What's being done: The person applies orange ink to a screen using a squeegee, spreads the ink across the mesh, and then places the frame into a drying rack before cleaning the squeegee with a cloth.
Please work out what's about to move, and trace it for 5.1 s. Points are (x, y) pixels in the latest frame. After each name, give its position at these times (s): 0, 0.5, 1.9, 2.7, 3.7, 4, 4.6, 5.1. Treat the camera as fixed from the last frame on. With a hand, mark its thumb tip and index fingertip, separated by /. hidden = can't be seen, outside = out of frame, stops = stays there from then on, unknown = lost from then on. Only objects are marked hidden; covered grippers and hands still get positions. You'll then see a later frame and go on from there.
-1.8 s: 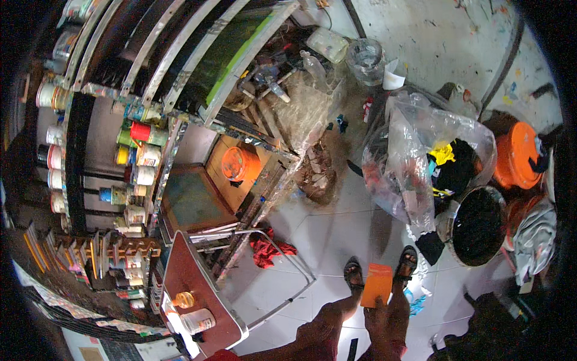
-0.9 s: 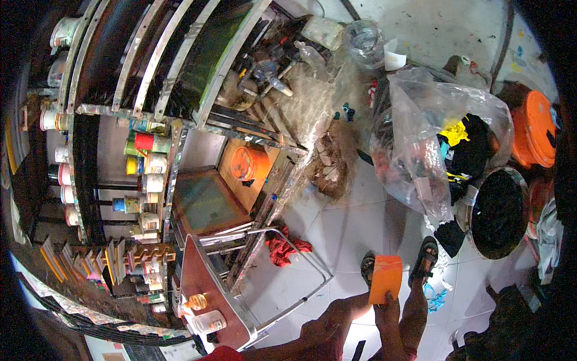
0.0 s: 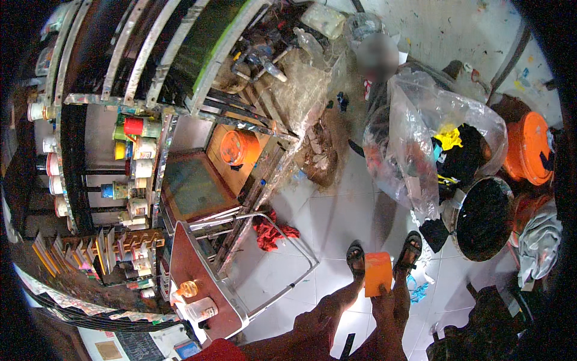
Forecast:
orange plastic scraper: (378, 273) (376, 269) (401, 267) (381, 284) (409, 281) (441, 310) (474, 342) (490, 338)
left hand: (329, 319)/(319, 317) (327, 319)/(318, 319) (324, 320)/(327, 309) (322, 325)/(320, 322) (311, 303)/(316, 293) (296, 277)/(300, 279) (293, 275)/(297, 280) (288, 269)/(290, 271)
right hand: (385, 285)/(395, 272) (382, 277)/(394, 264) (403, 285)/(406, 276) (384, 299)/(386, 289) (414, 298)/(413, 291) (439, 331)/(438, 318) (456, 360)/(458, 352) (470, 355)/(471, 352)

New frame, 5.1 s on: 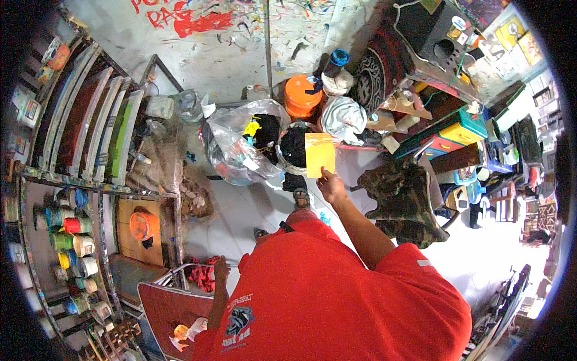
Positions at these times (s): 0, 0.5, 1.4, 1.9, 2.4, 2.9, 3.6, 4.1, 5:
orange plastic scraper: (319, 154) (318, 133) (306, 133) (274, 162) (300, 179) (305, 186) (209, 237) (298, 164) (289, 147)
orange spray bottle: (180, 334) (180, 334) (180, 334) (180, 334) (182, 339) (183, 355) outside (270, 288) (307, 192)
left hand: (223, 256)/(226, 260) (238, 250)/(242, 250) (265, 273)/(267, 277) (214, 354)/(216, 353) (187, 338)/(186, 339) (180, 352)/(180, 351) outside (208, 271)/(229, 266) (279, 183)/(261, 182)
right hand: (323, 168)/(324, 169) (324, 140)/(323, 141) (313, 133)/(311, 135) (283, 164)/(281, 168) (313, 189)/(309, 188) (316, 193)/(312, 195) (227, 238)/(221, 242) (312, 175)/(303, 176) (301, 158)/(293, 159)

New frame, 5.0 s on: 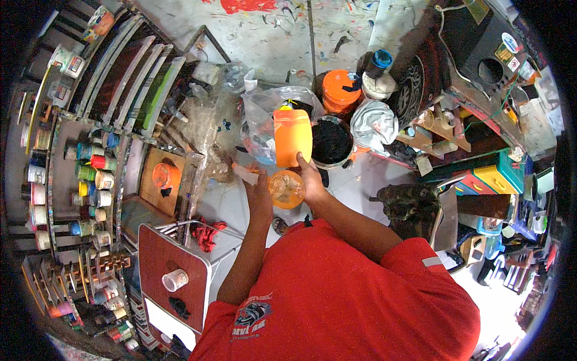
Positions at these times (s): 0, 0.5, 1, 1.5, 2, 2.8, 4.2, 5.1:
orange plastic scraper: (293, 138) (300, 157) (328, 162) (333, 160) (333, 160) (335, 157) (346, 135) (363, 115)
orange spray bottle: (281, 187) (272, 194) (301, 187) (304, 188) (309, 186) (310, 188) (313, 166) (213, 261)
left hand: (263, 170)/(252, 165) (269, 169)/(271, 172) (322, 170)/(314, 167) (322, 174)/(317, 163) (329, 169)/(321, 163) (326, 168)/(318, 154) (327, 148)/(321, 143) (236, 228)/(228, 224)
right hand: (300, 153)/(295, 151) (310, 166)/(308, 164) (337, 171)/(334, 170) (341, 171)/(338, 169) (340, 170)/(338, 168) (344, 167)/(341, 164) (362, 150)/(353, 136) (373, 117)/(371, 123)

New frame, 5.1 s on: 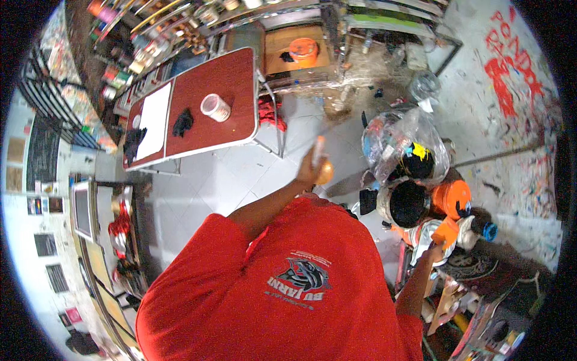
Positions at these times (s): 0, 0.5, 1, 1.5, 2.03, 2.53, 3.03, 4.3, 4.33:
orange plastic scraper: (445, 233) (462, 234) (441, 232) (435, 236) (420, 208) (421, 200) (438, 212) (496, 188) (499, 180)
orange spray bottle: (322, 168) (208, 150) (201, 134) (209, 129) (217, 133) stops
stained white cloth: (426, 239) (426, 239) (426, 239) (426, 239) (426, 239) (426, 239) (449, 243) (460, 239) (462, 240)
left hand: (323, 157)/(320, 146) (195, 143)/(197, 149) (189, 126)/(180, 129) (203, 127)/(195, 128) (406, 211)/(405, 209) (417, 203)/(412, 204) (433, 212)/(427, 209) (499, 173)/(496, 173) (501, 168)/(497, 168)
right hand: (446, 242)/(440, 242) (450, 242)/(456, 242) (429, 240)/(436, 239) (433, 242)/(430, 243) (416, 219)/(414, 218) (410, 261)/(414, 264) (453, 255)/(452, 252) (486, 235)/(484, 235) (487, 236)/(485, 237)

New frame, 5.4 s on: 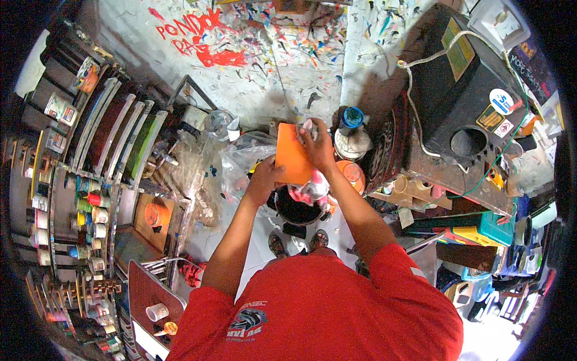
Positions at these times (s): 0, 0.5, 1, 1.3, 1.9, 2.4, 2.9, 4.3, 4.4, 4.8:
orange plastic scraper: (292, 154) (288, 160) (284, 168) (285, 170) (287, 162) (288, 164) (286, 165) (282, 165) (274, 164) (231, 194)
stained white cloth: (313, 179) (327, 168) (314, 167) (312, 186) (318, 166) (313, 169) (314, 179) (320, 182) (314, 179) (339, 171)
left hand: (285, 167)/(289, 158) (284, 164)/(287, 157) (282, 174)/(284, 162) (282, 175)/(284, 163) (285, 167)/(286, 158) (279, 171)/(280, 161) (279, 171)/(279, 159) (266, 178)/(275, 165) (261, 179)/(269, 166) (231, 208)/(231, 201)
right hand: (302, 130)/(310, 123) (299, 145)/(305, 138) (308, 134)/(311, 133) (287, 138)/(295, 139) (287, 132)/(295, 130) (291, 130)/(296, 130) (304, 134)/(308, 131) (299, 165)/(303, 158) (311, 159)/(315, 153) (341, 139)/(345, 132)

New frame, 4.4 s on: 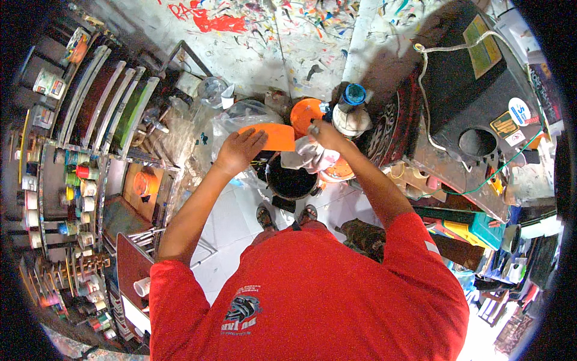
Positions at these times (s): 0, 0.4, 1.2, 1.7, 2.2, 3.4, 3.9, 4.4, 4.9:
orange plastic scraper: (268, 137) (220, 166) (210, 299) outside outside (147, 356) (152, 356) (152, 359) (150, 347)
stained white cloth: (309, 154) (336, 149) (329, 164) stops
small black rag: hidden hidden (149, 310) (149, 310) (148, 310) (135, 342) (135, 337) (148, 332) (142, 338)
left hand: (253, 152)/(263, 138) (220, 182)/(220, 174) (212, 305)/(212, 300) outside/(227, 360) outside (148, 360)/(147, 356) (154, 358)/(153, 354) outside/(153, 359) (150, 350)/(151, 348)
right hand: (308, 134)/(312, 128) (342, 116)/(347, 109) (278, 246)/(277, 237) (201, 314)/(200, 308) (151, 317)/(146, 306) (128, 339)/(133, 341) (130, 338)/(133, 336) (140, 332)/(146, 330) (143, 342)/(145, 340)

